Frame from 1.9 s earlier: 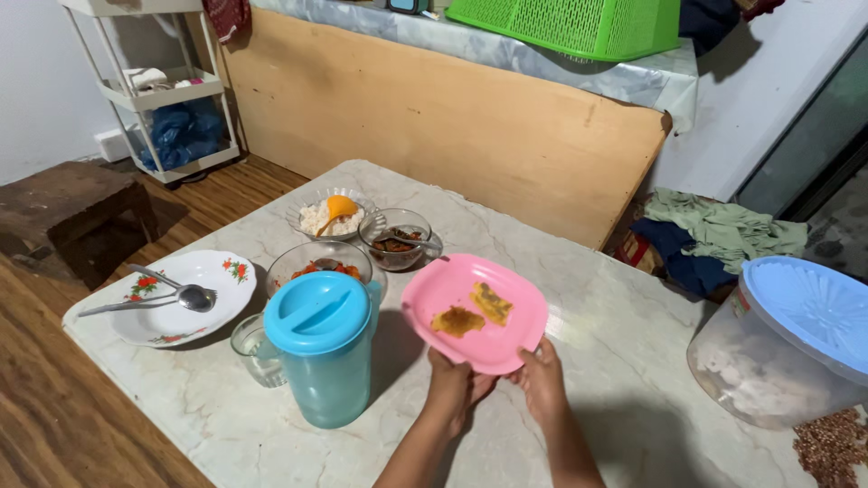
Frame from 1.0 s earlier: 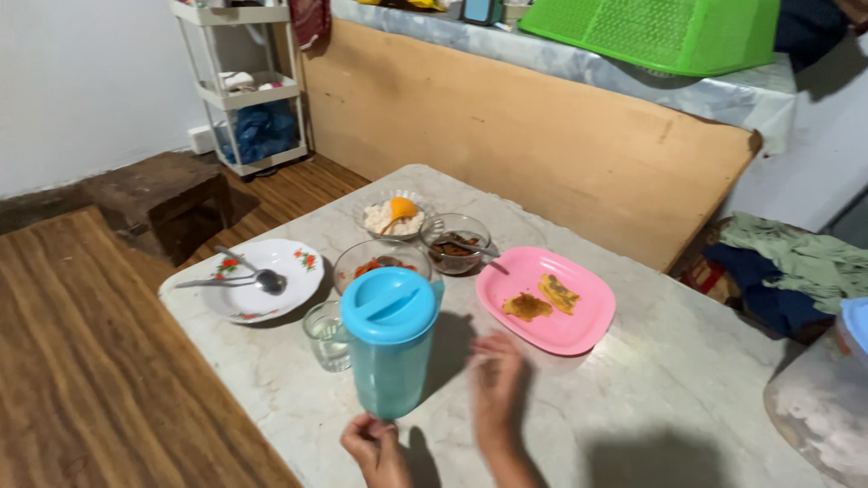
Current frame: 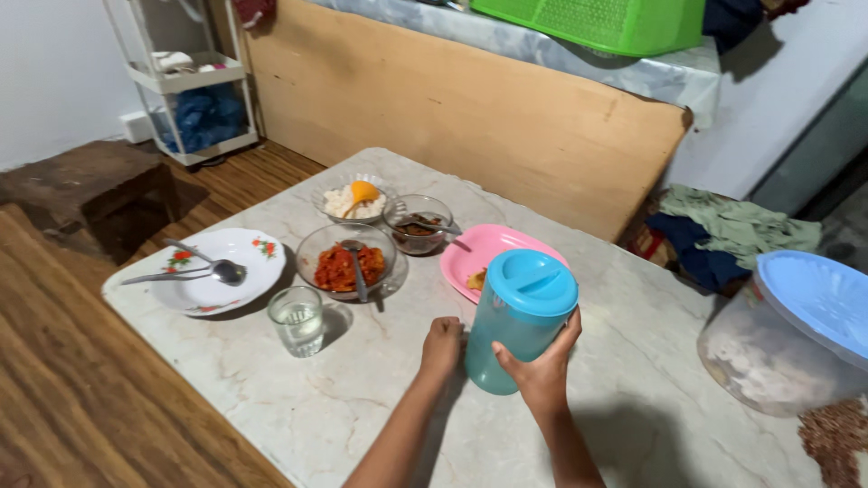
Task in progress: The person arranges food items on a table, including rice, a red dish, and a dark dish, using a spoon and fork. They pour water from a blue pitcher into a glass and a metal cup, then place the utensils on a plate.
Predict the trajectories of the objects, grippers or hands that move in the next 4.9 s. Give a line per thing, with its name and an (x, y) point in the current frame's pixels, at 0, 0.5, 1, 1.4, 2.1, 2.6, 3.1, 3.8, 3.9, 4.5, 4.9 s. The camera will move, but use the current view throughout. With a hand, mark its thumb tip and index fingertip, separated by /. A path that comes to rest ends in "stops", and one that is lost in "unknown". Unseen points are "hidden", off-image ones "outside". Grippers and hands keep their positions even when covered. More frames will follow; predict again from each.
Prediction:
pink plastic plate: (491, 260) (498, 261) (453, 330) (451, 328) (452, 346) (452, 329) stops
blue lidded pitcher: (519, 321) (577, 280) (514, 205) (497, 223) stops
drinking glass of water: (297, 321) (297, 321) (297, 321) (297, 321) (297, 321) (299, 315) (302, 312) (284, 262) (286, 267) (253, 239) (255, 244)
white floral plate: (217, 271) (217, 271) (217, 271) (217, 271) (217, 271) (217, 271) (225, 277) (298, 356) (312, 363) (308, 356) (308, 355)
metal tablespoon: (193, 274) (193, 274) (193, 274) (193, 274) (193, 274) (193, 274) (199, 279) (264, 360) (281, 364) (284, 355) (286, 353)
metal fork: (198, 255) (198, 255) (198, 255) (198, 255) (198, 255) (198, 255) (206, 259) (268, 333) (282, 337) (283, 325) (282, 321)
browned omelette piece: (476, 281) (489, 278) (434, 345) (432, 340) (431, 353) (432, 339) stops
yellow omelette piece: (516, 268) (513, 267) (475, 333) (477, 328) (474, 331) (470, 320) stops
left hand: (454, 321)/(461, 324) (477, 307)/(475, 298) (415, 388)/(410, 377) (415, 383)/(409, 379) (410, 385)/(403, 396) (221, 317)/(234, 323) (219, 316)/(204, 303) (297, 400)/(270, 394) (321, 407)/(300, 400) (317, 403)/(288, 394) (321, 402)/(290, 396)
right hand: (495, 344)/(572, 299) (560, 304)/(637, 255) (496, 216)/(554, 177) (479, 237)/(532, 198) (524, 339)/(554, 320) (283, 339)/(326, 295) (284, 340)/(322, 298) (269, 281)/(297, 241) (270, 285)/(299, 248) (238, 255)/(271, 224) (242, 262)/(272, 233)

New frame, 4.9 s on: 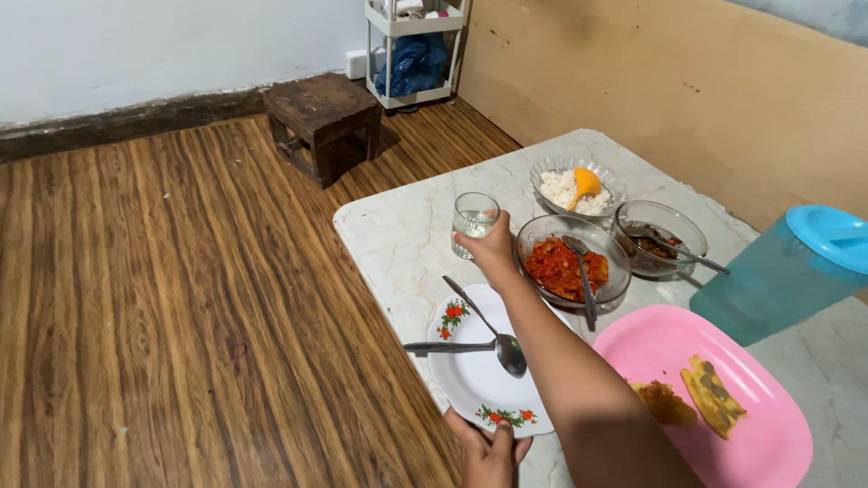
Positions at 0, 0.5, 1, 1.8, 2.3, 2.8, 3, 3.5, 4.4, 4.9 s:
pink plastic plate: (703, 404) (703, 404) (676, 411) (653, 397) stops
white floral plate: (495, 359) (506, 350) (477, 357) stops
glass bowl of red food: (571, 264) (571, 264) (571, 264) (547, 272) (544, 268) (553, 244) (549, 219) (519, 152) (546, 152) (559, 151)
glass dish of rice with orange scoop: (576, 188) (576, 188) (576, 188) (576, 188) (576, 188) (576, 188) (576, 188) (579, 199) (556, 264) (554, 281)
browned omelette piece: (665, 404) (654, 407) (645, 409) (631, 401) stops
yellow omelette piece: (712, 396) (712, 396) (711, 417) hidden hidden hidden hidden hidden (701, 398) (701, 398)
left hand: (502, 419)/(467, 395) (501, 415)/(464, 406) outside/(642, 441) (495, 258)/(488, 262) (498, 265)/(490, 269) (508, 237)/(507, 251) (503, 200)/(498, 214) (464, 143)/(459, 153) (482, 140)/(477, 149) (516, 143)/(513, 154)
right hand: (454, 237)/(486, 215) (580, 289)/(600, 255) outside/(757, 475) (648, 262)/(641, 258) (648, 259)/(644, 269) (634, 234)/(603, 241) (585, 219)/(561, 221) (579, 210)/(566, 205) (606, 279)/(612, 288) (620, 129)/(597, 153)

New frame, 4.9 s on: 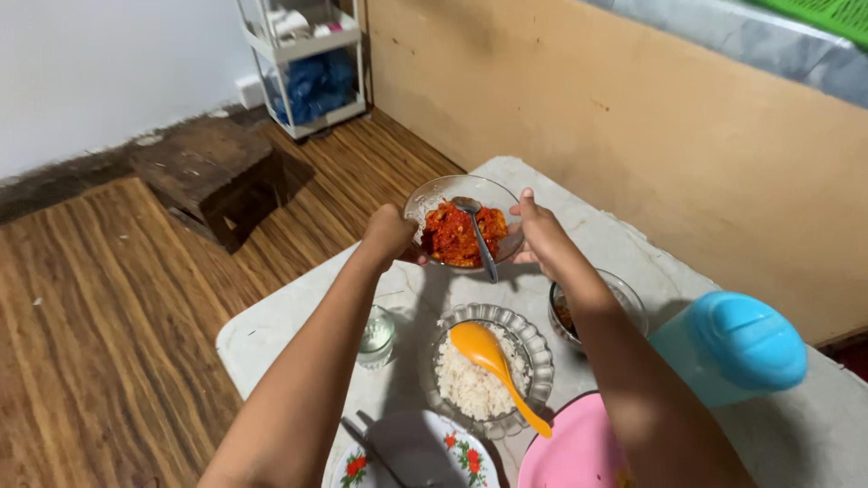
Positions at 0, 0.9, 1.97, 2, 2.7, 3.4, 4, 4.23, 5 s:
metal fork: (372, 451) (372, 451) (372, 451) (372, 451) (372, 451) (372, 451) (390, 468) outside outside
glass bowl of red food: (464, 225) (472, 253) (477, 259) stops
left hand: (412, 224)/(412, 234) (448, 250)/(429, 231) (471, 438)/(439, 400) (463, 419)/(431, 384) (470, 373)/(431, 342) outside (398, 486)/(395, 480) outside outside
right hand: (529, 191)/(510, 211) (524, 229)/(521, 233) (654, 461)/(652, 432) (634, 438)/(619, 411) (587, 328)/(581, 313) outside outside outside outside

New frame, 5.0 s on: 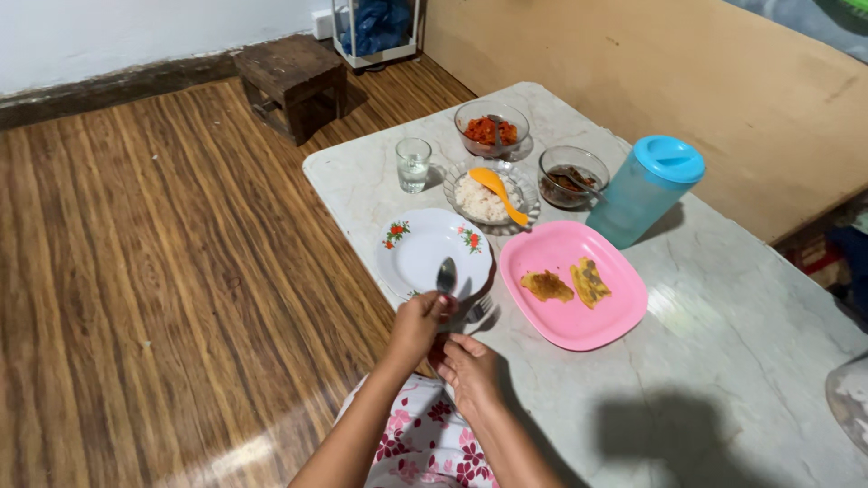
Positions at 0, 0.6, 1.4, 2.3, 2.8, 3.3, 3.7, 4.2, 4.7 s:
metal tablespoon: (443, 287) (420, 276) (453, 295) (356, 179) (323, 191) (392, 215) (480, 324) (467, 318) (450, 271)
metal fork: (464, 323) (458, 334) (477, 317) (411, 243) (387, 217) (389, 216) (389, 216) (389, 216) (394, 206)
left hand: (446, 295)/(452, 301) (422, 285)/(438, 283) (437, 312)/(442, 329) (347, 204)/(354, 196) (316, 212)/(320, 208) (376, 239)/(383, 227) (470, 339)/(472, 331) (461, 330)/(461, 314) (375, 195)/(375, 190)
right hand: (447, 344)/(445, 338) (456, 339)/(456, 345) (457, 298)/(456, 309) (431, 264)/(443, 269) (390, 221)/(386, 215) (460, 189)/(454, 180) (536, 276)/(528, 268) (523, 285)/(515, 279) (440, 207)/(438, 204)

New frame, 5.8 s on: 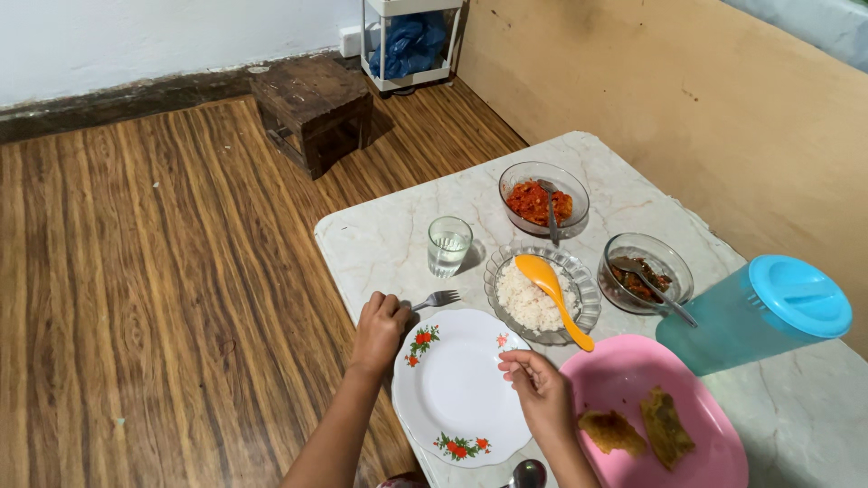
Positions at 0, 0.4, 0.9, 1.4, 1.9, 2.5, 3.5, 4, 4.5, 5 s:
metal tablespoon: (522, 479) (522, 479) outside outside outside outside (704, 451) outside outside outside
metal fork: (415, 306) (386, 325) stops
browned omelette piece: (612, 432) (612, 432) (612, 432) (612, 432) (612, 432) (612, 432) (612, 432) (592, 485) outside (608, 447)
left hand: (409, 317)/(409, 306) (354, 365)/(353, 364) outside outside outside outside (556, 451)/(558, 467) (549, 441)/(558, 468) stops
right hand: (511, 368)/(502, 357) (547, 405)/(536, 391) outside outside outside outside (697, 421)/(679, 422) outside outside outside

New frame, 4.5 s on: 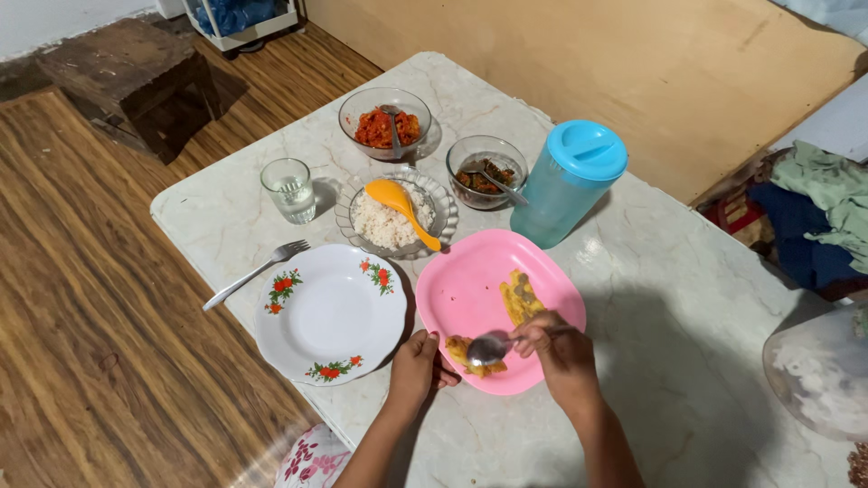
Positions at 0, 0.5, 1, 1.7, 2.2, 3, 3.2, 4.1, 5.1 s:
metal tablespoon: (513, 340) (557, 330) (490, 262) (570, 308) (574, 305) (538, 333) (518, 360) (411, 391) (388, 404)
browned omelette piece: (472, 355) (480, 319) (462, 284) (467, 289) stops
yellow omelette piece: (521, 297) (521, 297) (521, 297) (521, 297) (521, 297) (469, 343) (470, 341) (477, 352) (477, 352)
left hand: (432, 333)/(446, 349) (430, 331)/(444, 348) (432, 332)/(447, 348) (433, 334)/(445, 352) (433, 333)/(445, 350) (435, 334)/(448, 350) (434, 332)/(448, 347) (341, 420)/(356, 438) (360, 422)/(347, 431)
right hand: (528, 326)/(517, 335) (580, 311)/(569, 321) (499, 271)/(492, 265) (590, 309)/(574, 310) (598, 308)/(584, 304) (547, 337)/(537, 341) (538, 371)/(526, 368) (401, 436)/(370, 421) (399, 393)/(399, 387)

